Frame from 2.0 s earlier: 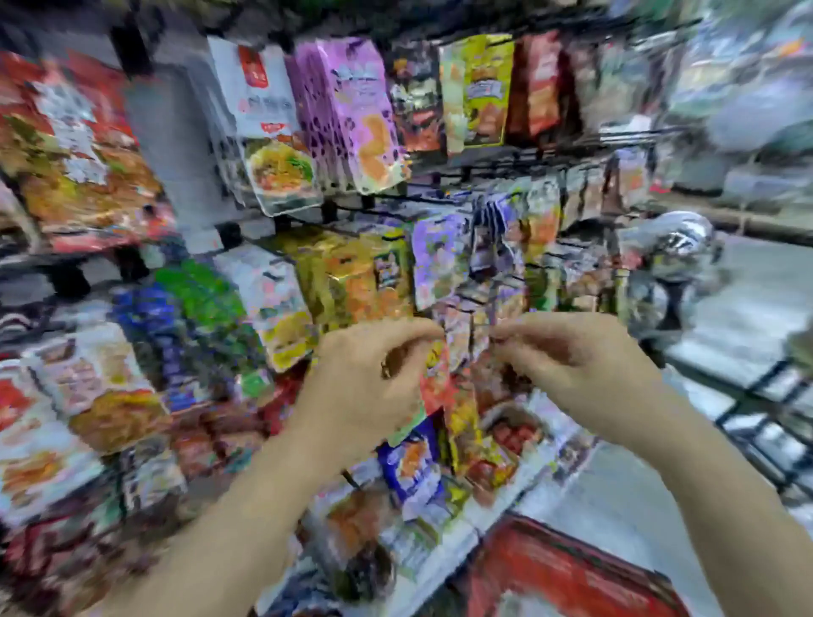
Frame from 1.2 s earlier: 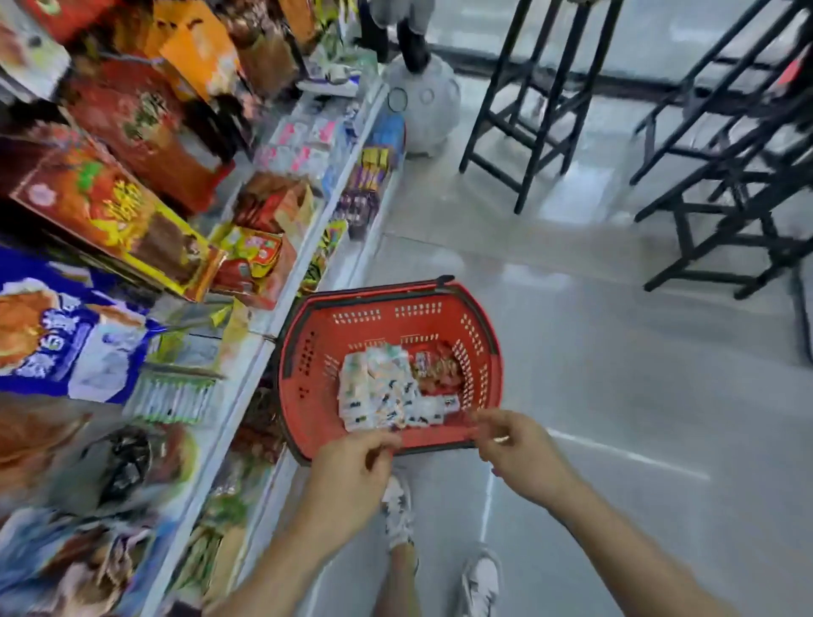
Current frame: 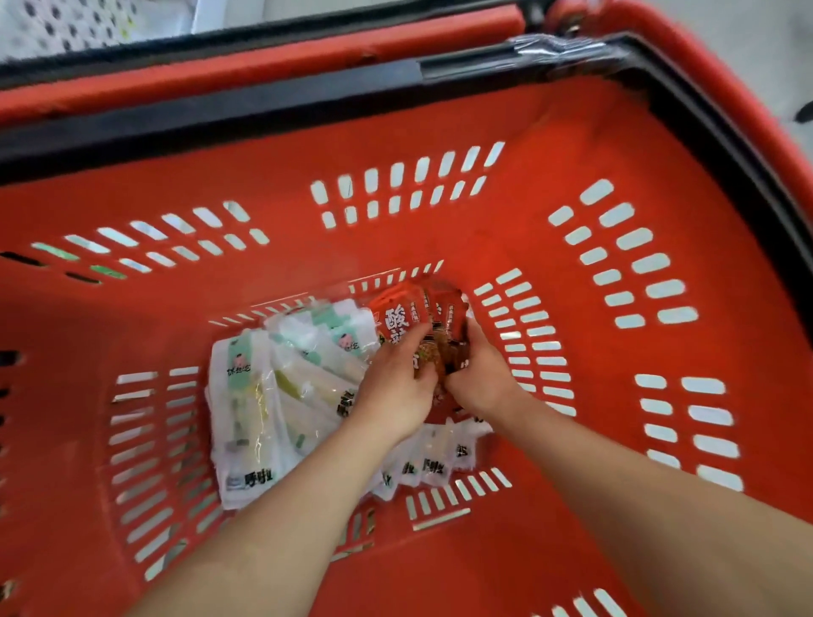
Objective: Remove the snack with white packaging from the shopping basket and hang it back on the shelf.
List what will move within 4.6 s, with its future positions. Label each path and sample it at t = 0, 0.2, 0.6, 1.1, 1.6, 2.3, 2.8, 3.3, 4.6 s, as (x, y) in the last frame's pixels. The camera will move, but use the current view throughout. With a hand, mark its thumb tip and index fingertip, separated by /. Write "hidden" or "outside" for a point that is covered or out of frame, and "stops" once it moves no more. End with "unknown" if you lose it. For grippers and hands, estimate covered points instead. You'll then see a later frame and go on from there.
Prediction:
red noodle snack packet: hidden hidden hidden (470, 342) (324, 484) hidden hidden hidden hidden
red noodle snack packet: hidden hidden hidden (316, 397) (176, 389) hidden hidden hidden hidden
red noodle snack packet: hidden hidden (402, 342) (377, 353) hidden hidden hidden hidden hidden
left hand: (434, 358)/(435, 312) (441, 331)/(420, 301) (372, 328)/(368, 347) (297, 409)/(296, 417) outside unknown
right hand: (442, 372)/(449, 322) (446, 379)/(432, 328) (412, 342)/(445, 301) (511, 341)/(491, 326) (430, 581)/(355, 515) unknown

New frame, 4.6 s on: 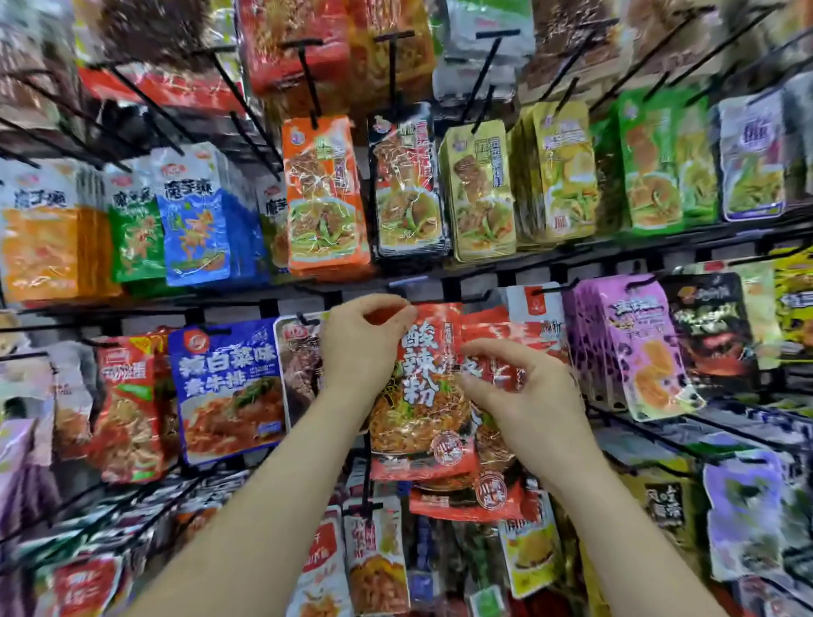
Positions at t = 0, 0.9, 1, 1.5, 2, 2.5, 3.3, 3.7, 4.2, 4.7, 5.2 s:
red noodle snack packet: (422, 392) (419, 382) (416, 372) (415, 366) (419, 327) (419, 327) hidden hidden hidden hidden hidden
red noodle snack packet: (476, 445) (511, 418) (516, 416) (515, 414) (484, 418) (447, 431) (418, 394) (414, 396) (420, 369) (413, 368) (412, 325)
red noodle snack packet: hidden hidden hidden hidden hidden hidden (514, 428) (519, 423) (528, 413) (509, 415) (477, 417)
left hand: (418, 302)/(414, 302) (434, 393)/(425, 355) (420, 408)/(420, 361) (401, 370)/(425, 341) (466, 361)/(445, 353) (429, 366)/(430, 335) (416, 314)/(418, 301) (412, 321)/(413, 306) (405, 361)/(402, 346) (393, 392)/(404, 359) (453, 355)/(424, 338)
right hand: (457, 375)/(455, 350) (502, 374)/(499, 344) (510, 371)/(510, 350) (517, 373)/(532, 357) (483, 381)/(512, 358) (473, 380)/(489, 383) (466, 375)/(466, 366) (474, 370)/(462, 355) (514, 363)/(519, 345) (497, 364)/(519, 337) (458, 375)/(494, 341)

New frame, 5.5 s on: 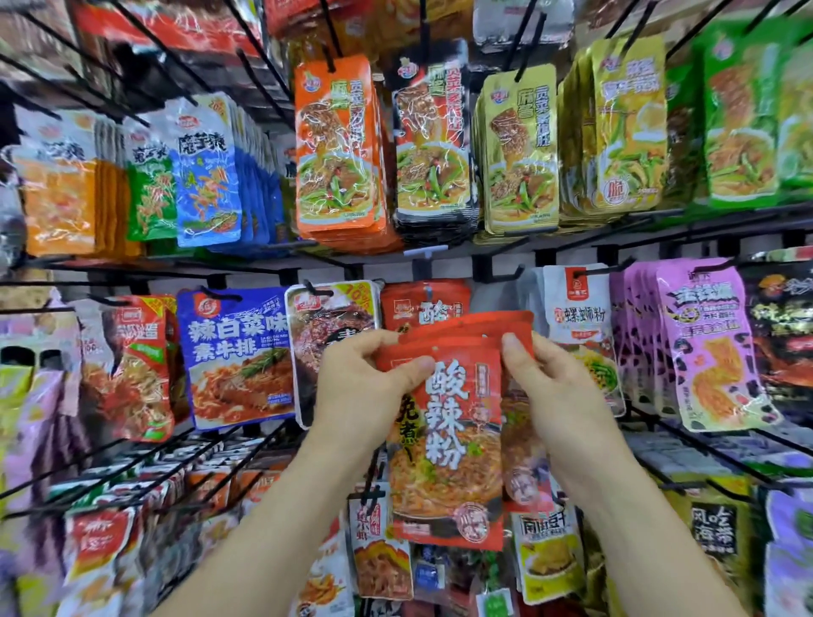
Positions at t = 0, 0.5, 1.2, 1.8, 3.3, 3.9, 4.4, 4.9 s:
red noodle snack packet: (445, 439) (323, 456) (358, 435) (356, 435) (442, 375) (431, 351) stops
red noodle snack packet: (521, 420) (456, 385) (443, 368) (428, 343) hidden hidden hidden hidden
left hand: (433, 359)/(421, 344) (346, 332)/(378, 332) (421, 322)/(422, 280) (408, 321)/(406, 330) (426, 324)/(426, 282) (406, 398)/(410, 312) (422, 371)/(423, 286) (419, 387)/(411, 322)
right hand: (499, 336)/(476, 339) (446, 296)/(448, 277) (420, 329)/(428, 283) (413, 361)/(441, 287) (433, 326)/(438, 281) (457, 335)/(475, 293) (459, 317)/(465, 307) (456, 343)/(467, 332)

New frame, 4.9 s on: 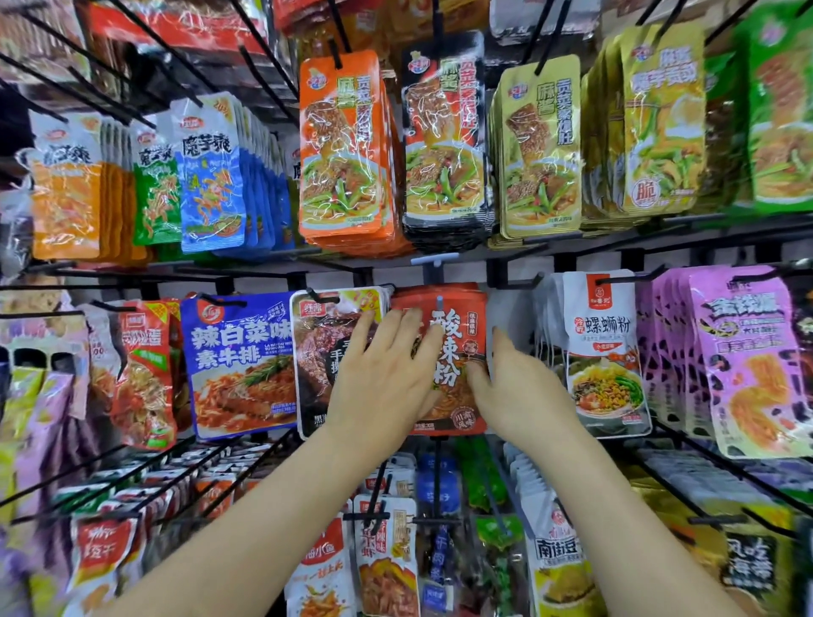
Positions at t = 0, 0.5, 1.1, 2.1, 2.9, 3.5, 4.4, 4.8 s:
left hand: (428, 399)/(421, 331) (433, 493)/(458, 519) unknown
right hand: (468, 354)/(480, 342) (512, 507)/(482, 493) unknown

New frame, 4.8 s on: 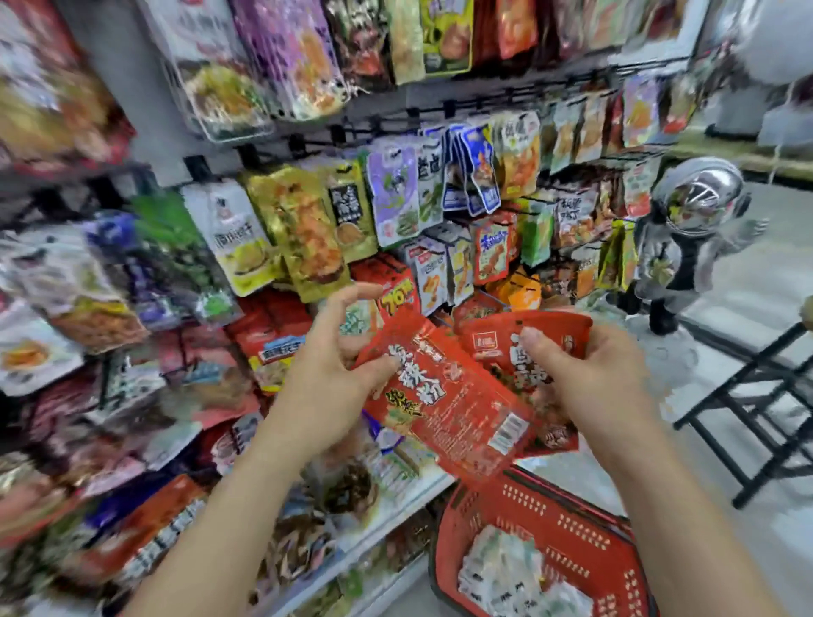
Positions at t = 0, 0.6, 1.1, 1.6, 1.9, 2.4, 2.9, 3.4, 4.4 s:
red noodle snack packet: (445, 397) outside outside outside outside outside outside (5, 53) hidden
red noodle snack packet: (527, 375) (36, 349) outside (23, 98) (49, 97) (56, 90) (75, 109) (94, 120) outside
left hand: (396, 357)/(399, 302) outside outside outside outside outside outside outside outside
right hand: (522, 324)/(527, 334) (21, 279)/(31, 261) outside outside outside outside (2, 29)/(2, 29) (43, 58)/(34, 56) outside

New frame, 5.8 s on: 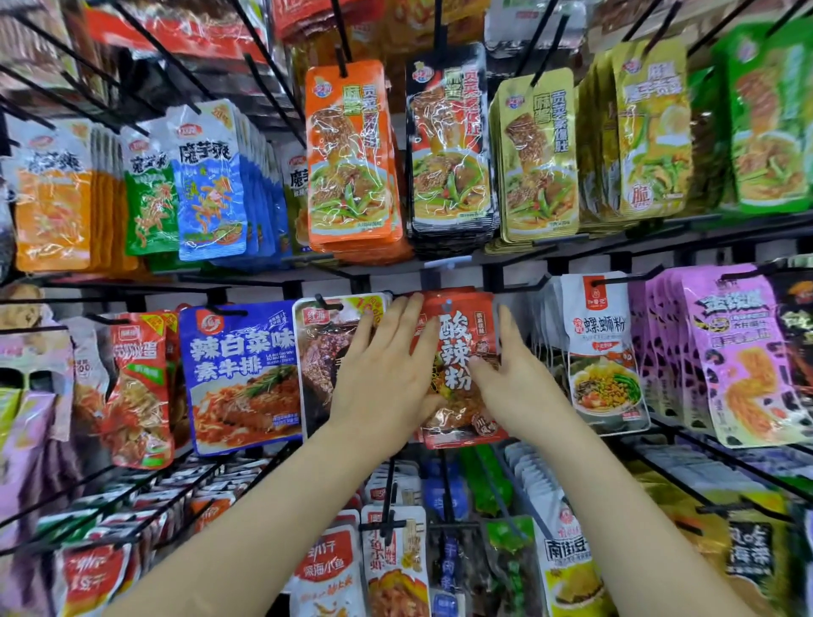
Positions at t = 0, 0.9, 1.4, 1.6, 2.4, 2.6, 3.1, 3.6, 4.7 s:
red noodle snack packet: (457, 369) (446, 367) (431, 369) (431, 369) hidden hidden hidden hidden hidden
left hand: (446, 396)/(431, 309) (432, 418)/(436, 324) (414, 383)/(417, 349) (390, 432)/(410, 408) unknown
right hand: (468, 348)/(498, 291) (442, 353)/(477, 293) (483, 368)/(490, 312) (518, 443)/(493, 412) unknown

